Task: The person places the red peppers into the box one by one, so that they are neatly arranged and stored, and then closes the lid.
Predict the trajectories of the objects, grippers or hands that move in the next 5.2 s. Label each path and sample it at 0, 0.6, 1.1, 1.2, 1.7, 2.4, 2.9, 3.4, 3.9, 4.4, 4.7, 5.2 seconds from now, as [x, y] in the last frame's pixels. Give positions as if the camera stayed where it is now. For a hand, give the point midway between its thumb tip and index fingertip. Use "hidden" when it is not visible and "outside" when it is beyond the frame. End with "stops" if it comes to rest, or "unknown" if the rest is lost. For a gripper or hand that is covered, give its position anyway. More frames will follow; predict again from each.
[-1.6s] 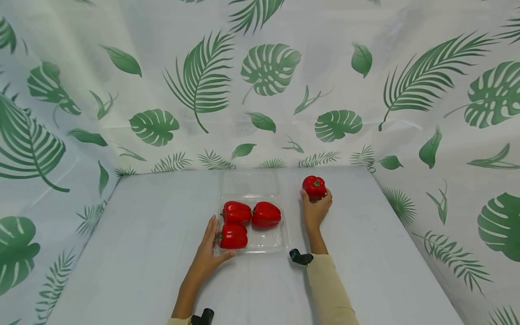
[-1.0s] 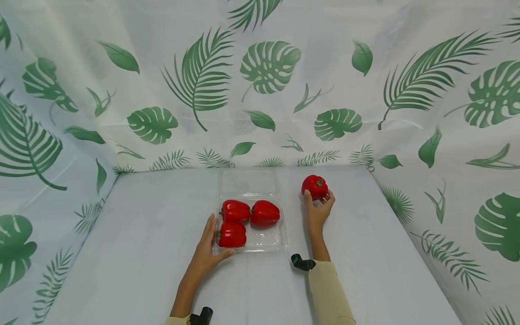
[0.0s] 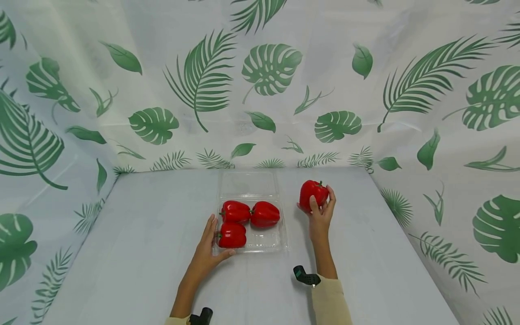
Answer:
red bell pepper: [313, 196] [305, 200] [288, 211] [287, 215] [274, 229] [268, 234] stops
right hand: [326, 191] [318, 197] [301, 212] [297, 216] [281, 229] [276, 232] [275, 233] [274, 232] stops

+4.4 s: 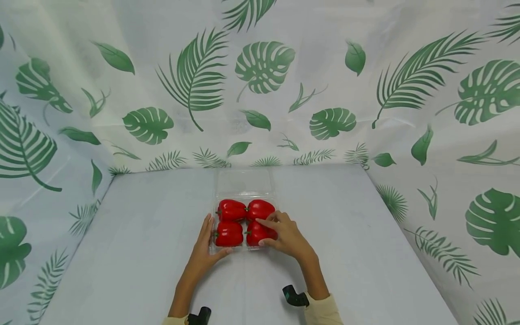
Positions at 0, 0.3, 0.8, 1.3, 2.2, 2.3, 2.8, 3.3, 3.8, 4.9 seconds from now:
clear plastic box lid: [245, 181] [245, 181] [245, 181] [245, 181] [245, 181] [245, 181] [245, 181] [245, 181] [245, 181] [245, 169]
right hand: [266, 231] [265, 231] [266, 231] [268, 231] [269, 231] [269, 230] [281, 209] [293, 191] [285, 187] [287, 187]

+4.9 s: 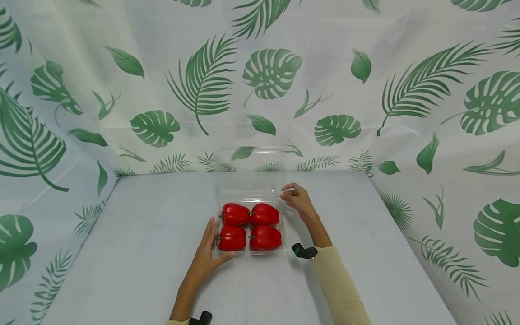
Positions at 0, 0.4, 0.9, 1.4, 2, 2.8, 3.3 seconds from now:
clear plastic box lid: [249, 173] [251, 184] [251, 223] stops
right hand: [291, 192] [292, 197] [293, 202] [292, 206] [297, 238] [297, 253] [294, 253]

